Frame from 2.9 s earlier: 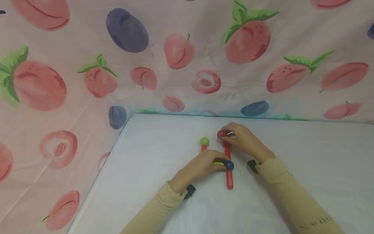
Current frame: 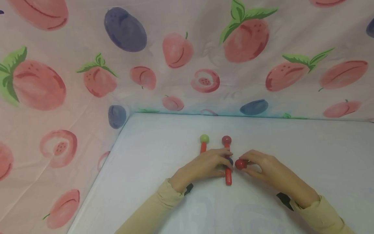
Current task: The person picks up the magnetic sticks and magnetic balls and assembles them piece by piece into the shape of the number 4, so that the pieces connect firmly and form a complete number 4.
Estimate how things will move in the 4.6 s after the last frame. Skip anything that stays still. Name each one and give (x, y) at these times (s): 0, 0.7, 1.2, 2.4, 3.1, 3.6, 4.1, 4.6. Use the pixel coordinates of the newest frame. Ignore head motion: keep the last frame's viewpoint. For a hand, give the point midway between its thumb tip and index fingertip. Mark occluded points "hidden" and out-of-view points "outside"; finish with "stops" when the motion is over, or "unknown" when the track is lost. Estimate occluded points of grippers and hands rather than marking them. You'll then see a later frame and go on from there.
red magnetic ball: (240, 164) (238, 173) (236, 180) (231, 190) (229, 191) stops
right hand: (242, 167) (239, 176) (236, 183) (231, 192) stops

